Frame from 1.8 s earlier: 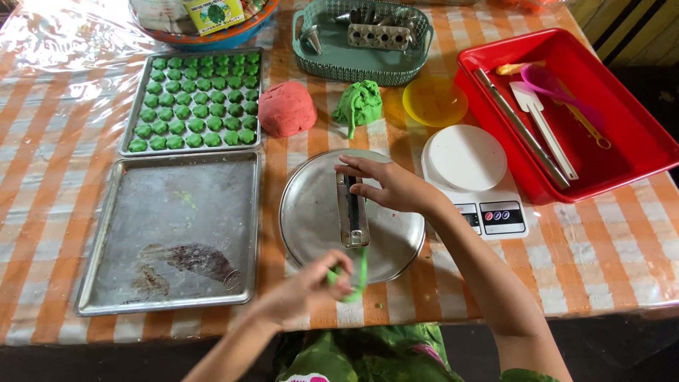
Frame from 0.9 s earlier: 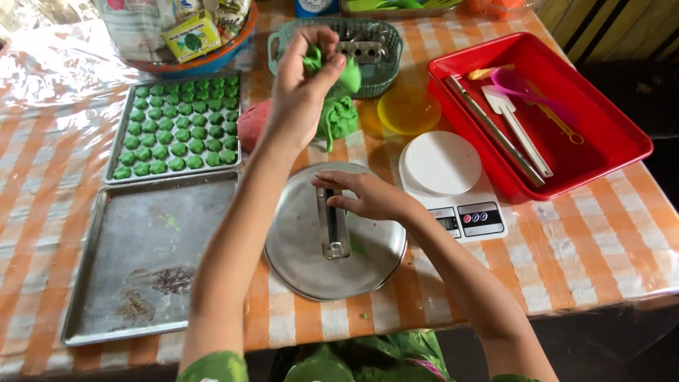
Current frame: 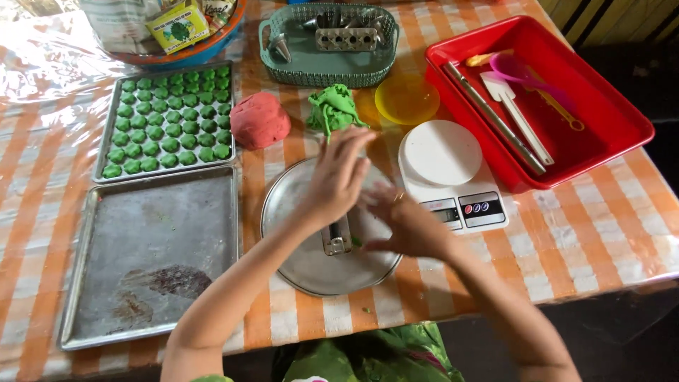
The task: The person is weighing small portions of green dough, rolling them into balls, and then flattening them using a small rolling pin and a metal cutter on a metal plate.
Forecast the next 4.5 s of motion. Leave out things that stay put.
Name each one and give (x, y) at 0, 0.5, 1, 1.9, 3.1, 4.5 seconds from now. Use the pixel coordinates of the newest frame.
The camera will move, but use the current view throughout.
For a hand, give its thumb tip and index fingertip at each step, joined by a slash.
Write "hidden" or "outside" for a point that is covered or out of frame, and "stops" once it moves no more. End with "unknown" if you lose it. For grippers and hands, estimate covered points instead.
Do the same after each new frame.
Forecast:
metal cookie cutter with black handle: (335, 227) (335, 229) (336, 230) (334, 232) (337, 216) (391, 201)
small green dough scrap: (356, 242) hidden hidden (355, 224) (338, 91) hidden
left hand: (364, 160)/(374, 136) (374, 173)/(378, 147) (371, 172)/(376, 146) (373, 173)/(375, 148) (332, 284)/(306, 242) (322, 225)/(324, 200)
right hand: (360, 249)/(357, 207) (375, 202)/(373, 195) (351, 235)/(345, 205) (349, 243)/(351, 214) (334, 108)/(317, 91) (375, 206)/(371, 166)

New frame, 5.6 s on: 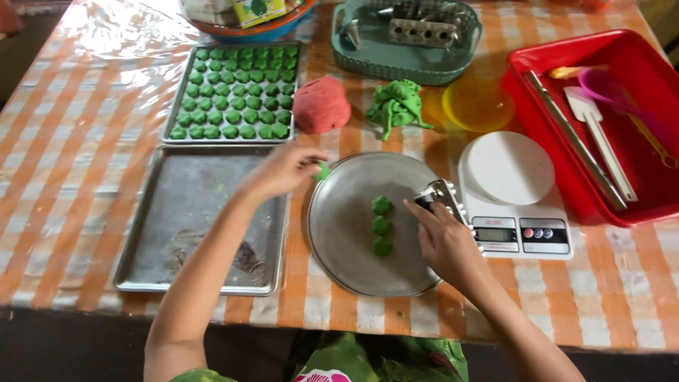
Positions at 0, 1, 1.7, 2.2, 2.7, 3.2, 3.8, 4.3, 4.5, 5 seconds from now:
green dough flower: (321, 171) (279, 159) stops
green dough flower: (382, 206) (382, 206) (389, 208) (386, 208) (380, 203) (271, 175) stops
left hand: (319, 170)/(330, 158) (277, 156)/(277, 151) (374, 208)/(392, 201) (384, 204)/(393, 191) (376, 202)/(390, 192) (266, 172)/(264, 158) (271, 176)/(271, 171) (265, 177)/(273, 172) (269, 185)/(282, 176) (372, 229)/(391, 225)

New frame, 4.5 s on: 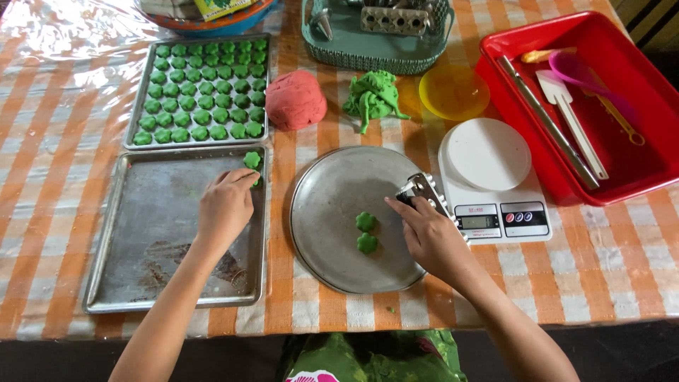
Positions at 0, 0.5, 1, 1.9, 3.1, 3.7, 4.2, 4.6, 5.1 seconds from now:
green dough flower: (365, 222) (373, 222) (370, 223) (250, 195) stops
green dough flower: (366, 243) (366, 243) (366, 243) (366, 243) (370, 242) (278, 214) (252, 217) stops
left hand: (245, 188)/(258, 177) (355, 225)/(374, 220) (358, 222)/(375, 211) (246, 196)/(247, 188) (365, 249)/(366, 241) (276, 222)/(289, 210) (251, 219)/(248, 207) (244, 214)/(252, 209) (242, 214)/(250, 207)

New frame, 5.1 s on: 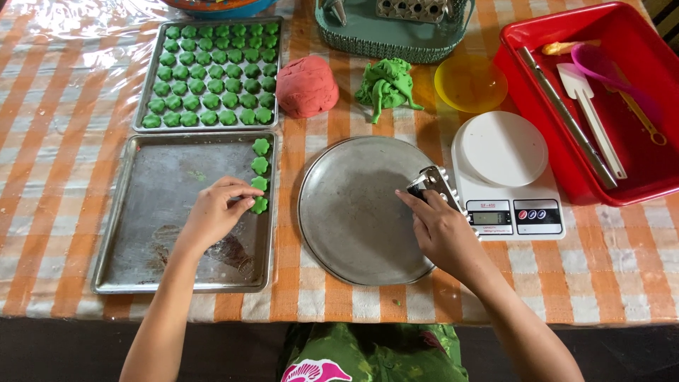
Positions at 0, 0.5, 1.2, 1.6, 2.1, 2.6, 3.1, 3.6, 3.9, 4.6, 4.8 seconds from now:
metal cookie cutter with black handle: (436, 191) (436, 191) (474, 58) (421, 16) (426, 19) stops
large lump of green dough: (386, 84) (386, 84) (386, 84) (386, 84) (380, 83) (383, 87) (397, 84) (397, 80) (400, 69) (411, 158) (397, 175)
left hand: (251, 201)/(259, 193) (253, 212)/(260, 204) (358, 278)/(360, 229) (342, 279)/(352, 276) (339, 280)/(350, 274) (339, 298)/(347, 273) (338, 241)/(349, 219) (422, 110)/(411, 58) (408, 60)/(395, 60) (401, 90)/(422, 118) (379, 101)/(401, 127)
right hand: (419, 216)/(400, 194) (419, 216)/(400, 195) (441, 89)/(427, 45) (397, 42)/(382, 27) (378, 52)/(382, 70) (402, 56)/(395, 39) (541, 69)/(536, 54) (608, 151)/(590, 130) (609, 151)/(592, 132) (391, 169)/(397, 145) (403, 126)/(405, 158)

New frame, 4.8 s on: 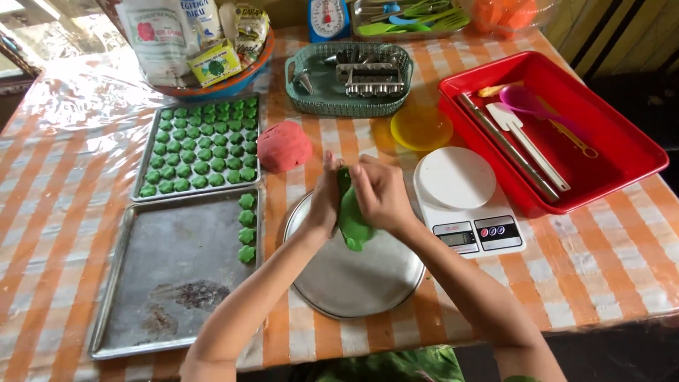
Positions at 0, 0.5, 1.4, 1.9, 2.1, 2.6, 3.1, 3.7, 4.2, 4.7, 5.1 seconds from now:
large lump of green dough: (354, 209) (361, 172) (351, 209) (365, 181) (331, 150) (352, 186) (344, 204) (360, 179) (353, 182) (343, 205) (379, 187)
left hand: (336, 152)/(361, 171) (368, 157)/(357, 142) (297, 141)/(325, 126) (372, 156)/(362, 130) (301, 126)/(314, 111) (334, 141)/(341, 162) (292, 138)/(315, 121) (385, 169)/(369, 144) (336, 145)/(344, 161) (307, 142)/(344, 124) (424, 216)/(388, 145)
right hand: (356, 169)/(363, 195) (387, 129)/(371, 128) (363, 149)/(335, 177) (416, 120)/(381, 117) (385, 146)/(366, 105) (371, 135)/(357, 173) (341, 165)/(324, 183) (418, 125)/(389, 131) (389, 133)/(366, 170) (350, 171)/(337, 193) (397, 125)/(387, 168)

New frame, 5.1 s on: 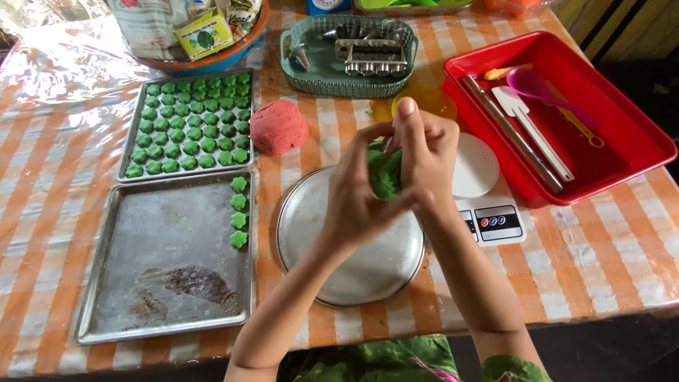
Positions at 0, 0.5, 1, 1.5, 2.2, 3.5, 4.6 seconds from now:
large lump of green dough: (385, 172) (347, 150) (369, 184) (365, 180) (379, 155) (367, 162) (343, 176)
left hand: (433, 205)/(394, 126) (309, 114)/(319, 106) (380, 163)/(373, 109) (364, 153)/(369, 146) (322, 127)/(360, 116) (352, 146)/(359, 108) (289, 120)/(318, 128)
right hand: (405, 103)/(392, 151) (389, 119)/(346, 114) (375, 120)/(363, 161) (422, 91)/(372, 76) (418, 92)/(384, 127) (379, 137)/(359, 79) (371, 143)/(316, 118)

